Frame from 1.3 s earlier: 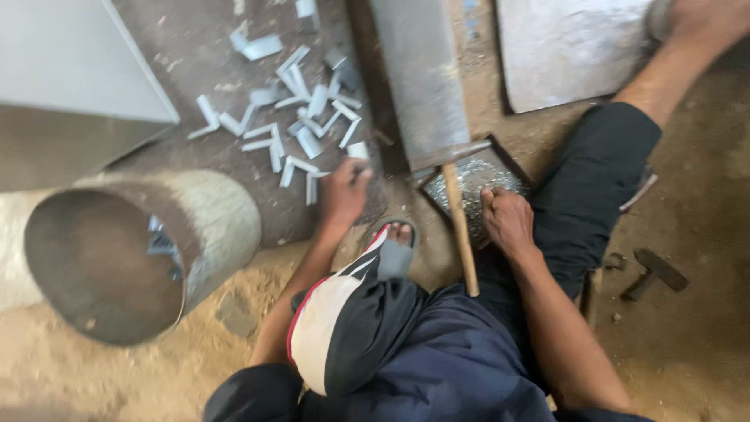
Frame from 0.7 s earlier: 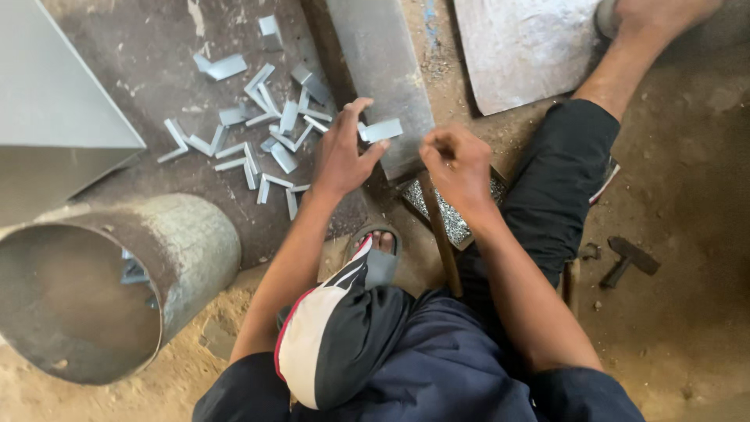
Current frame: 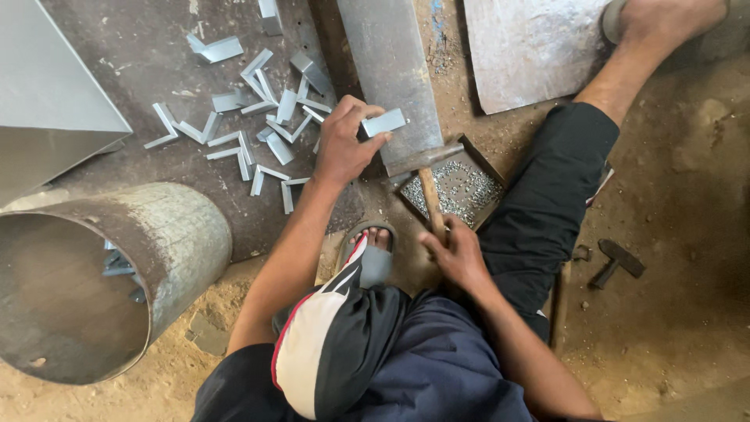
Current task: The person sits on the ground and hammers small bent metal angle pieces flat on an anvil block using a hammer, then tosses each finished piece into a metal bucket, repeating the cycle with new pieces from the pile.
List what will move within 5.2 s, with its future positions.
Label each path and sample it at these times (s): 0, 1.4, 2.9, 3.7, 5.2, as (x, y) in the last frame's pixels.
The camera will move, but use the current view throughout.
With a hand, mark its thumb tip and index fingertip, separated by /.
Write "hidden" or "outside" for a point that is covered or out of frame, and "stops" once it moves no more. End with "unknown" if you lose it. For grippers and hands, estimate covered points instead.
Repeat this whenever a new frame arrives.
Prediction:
wooden-handled hammer: (430, 191) (449, 148) (443, 189) (443, 189) (451, 135)
bent metal angle piece: (382, 123) (393, 125) (371, 129) (381, 111) (395, 115)
left hand: (387, 137)/(380, 113) (396, 138)/(390, 117) (390, 151)/(383, 123) (397, 120)/(372, 87) (395, 127)/(388, 104)
right hand: (420, 230)/(441, 217) (465, 199)/(445, 227) (454, 186)/(452, 181) (447, 151)/(447, 143) (462, 183)/(459, 210)

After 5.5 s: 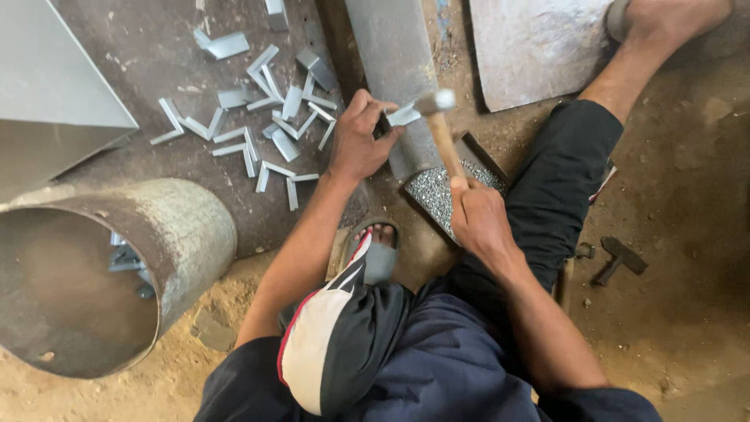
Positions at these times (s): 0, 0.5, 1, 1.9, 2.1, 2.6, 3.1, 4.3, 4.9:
wooden-handled hammer: (444, 135) (465, 145) (470, 145) (442, 186) (442, 186) (442, 186) (442, 186) (449, 178) (457, 137)
bent metal angle piece: (401, 116) (400, 119) (400, 118) (49, 241) (40, 261) (107, 250) stops
bent metal angle piece: (294, 185) (294, 185) (294, 185) (294, 185) (294, 185) (301, 187) (387, 106) (403, 115) (404, 114)
left hand: (400, 130)/(394, 106) (400, 130)/(391, 109) (399, 132)/(393, 113) (82, 249)/outside (55, 256)/outside (316, 185)/(311, 176) (375, 83)/(359, 57) (404, 129)/(399, 105) (404, 127)/(400, 104)
right hand: (456, 184)/(457, 202) (465, 189)/(453, 209) (457, 202)/(453, 208) (459, 199)/(456, 182) (446, 200)/(448, 195) (459, 189)/(464, 196) (479, 166)/(476, 161) (450, 218)/(461, 224) (467, 181)/(465, 196)

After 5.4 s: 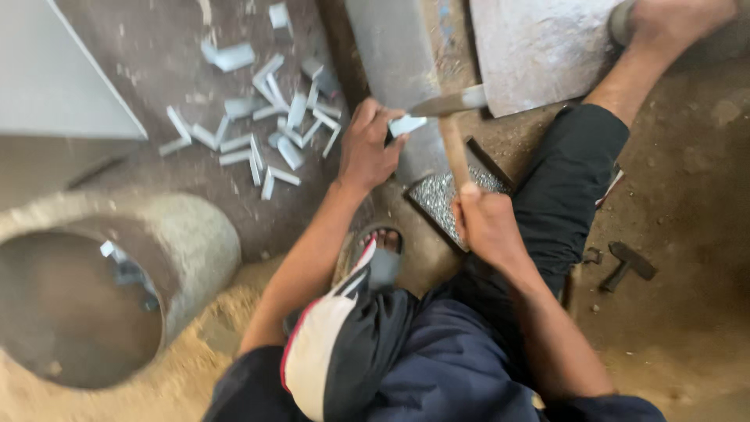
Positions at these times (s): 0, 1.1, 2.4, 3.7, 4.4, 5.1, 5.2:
wooden-handled hammer: (454, 138) (450, 191) (446, 193) (446, 193) (459, 157) (455, 151) (449, 149)
bent metal angle piece: (405, 124) (370, 124) (396, 119) (392, 126) (401, 125) stops
left hand: (403, 138)/(400, 115) (377, 135)/(368, 127) (396, 136)/(391, 106) (393, 137)/(387, 114) (404, 139)/(397, 117) stops
right hand: (466, 184)/(461, 214) (465, 205)/(446, 231) (478, 186)/(477, 183) (421, 121)/(428, 109) (471, 210)/(466, 229) (463, 199)/(463, 211) (460, 199)/(463, 211)

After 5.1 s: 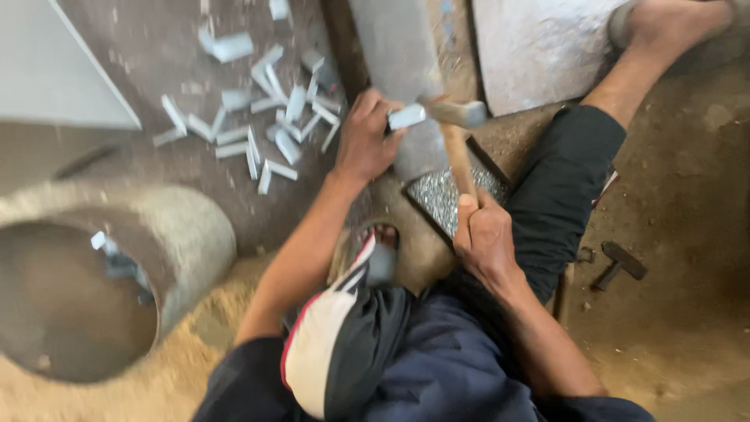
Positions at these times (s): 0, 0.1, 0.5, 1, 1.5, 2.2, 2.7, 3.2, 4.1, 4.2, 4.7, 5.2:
wooden-handled hammer: (457, 143) (451, 142) (450, 135) (459, 136) (445, 142) (445, 192) (447, 198) (447, 198) (447, 198) (447, 198) (450, 192) (459, 145)
bent metal angle piece: (404, 117) (405, 118) (405, 120) (406, 121) (406, 123) (294, 158) hidden hidden hidden hidden hidden hidden
bent metal angle piece: (271, 171) (271, 171) (271, 171) (271, 171) (271, 171) (271, 171) (271, 171) (295, 175) (402, 116) (402, 118) (410, 122) (413, 124)
left hand: (402, 130)/(401, 111) (404, 128)/(401, 110) (402, 131)/(399, 111) (403, 131)/(400, 114) (403, 134)/(400, 117) (316, 172)/(274, 144) (152, 242)/(115, 225) (306, 163)/(295, 161) (407, 131)/(392, 102) (406, 134)/(393, 102) (412, 138)/(406, 112) (413, 138)/(408, 114)
right hand: (463, 192)/(462, 205) (460, 192)/(462, 204) (460, 197)/(461, 208) (460, 192)/(459, 211) (457, 195)/(452, 199) (462, 213)/(446, 229) (446, 206)/(445, 198) (463, 190)/(464, 189) (434, 125)/(434, 120) (430, 119)/(432, 113) (445, 229)/(459, 224) (473, 194)/(470, 216)

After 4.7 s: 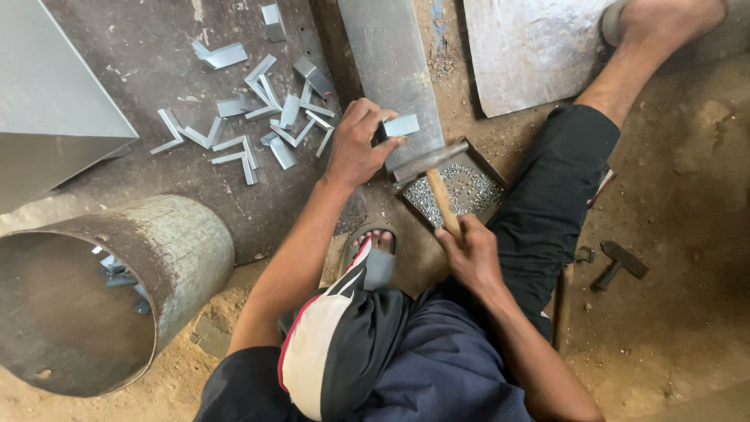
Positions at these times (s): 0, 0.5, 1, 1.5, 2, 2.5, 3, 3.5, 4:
wooden-handled hammer: (441, 193) (447, 147) (441, 145) (513, 190) (447, 186) (439, 166) (442, 179) (442, 179) (448, 170)
bent metal angle piece: (400, 125) (402, 128) (402, 128) (403, 128) (382, 112) (359, 139) (354, 119) (391, 97) (401, 98)
left hand: (401, 142)/(394, 115) (402, 142)/(396, 118) (402, 142)/(396, 119) (404, 142)/(399, 120) (396, 121)/(375, 89) (361, 151)/(364, 128) (367, 129)/(354, 109) (396, 112)/(387, 81) (403, 111)/(396, 86)
right hand: (436, 231)/(451, 225) (461, 195)/(459, 217) (455, 194)/(456, 213) (475, 212)/(462, 216) (458, 204)/(448, 229) (420, 192)/(419, 177) (448, 171)/(455, 168) (435, 112)/(436, 108) (441, 171)/(462, 166)

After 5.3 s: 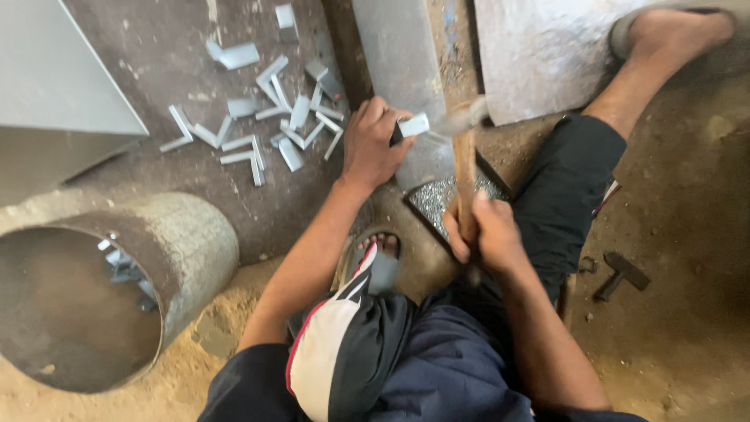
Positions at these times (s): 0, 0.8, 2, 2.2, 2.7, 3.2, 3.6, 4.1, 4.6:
wooden-handled hammer: (464, 158) (446, 202) (451, 204) (451, 204) (451, 204) (451, 204) (451, 204) (474, 189) (465, 156)
bent metal angle piece: (411, 127) (315, 155) (119, 291) stops
bent metal angle piece: (182, 132) (182, 132) (177, 114) (314, 154) (410, 123) (406, 123) (409, 131) stops
left hand: (412, 141)/(408, 118) (325, 175)/(281, 137) (182, 101)/(161, 107) (329, 146)/(305, 154) (408, 152)/(413, 134) (410, 137)/(403, 111) (411, 142)/(408, 116) (415, 145)/(412, 120) (415, 142)/(414, 120)
right hand: (477, 190)/(456, 222) (463, 214)/(446, 240) (469, 200)/(469, 194) (477, 201)/(478, 195) (490, 218)/(493, 210) (450, 146)/(451, 140) (456, 151)/(465, 141) (476, 225)/(469, 242) (472, 203)/(471, 220)

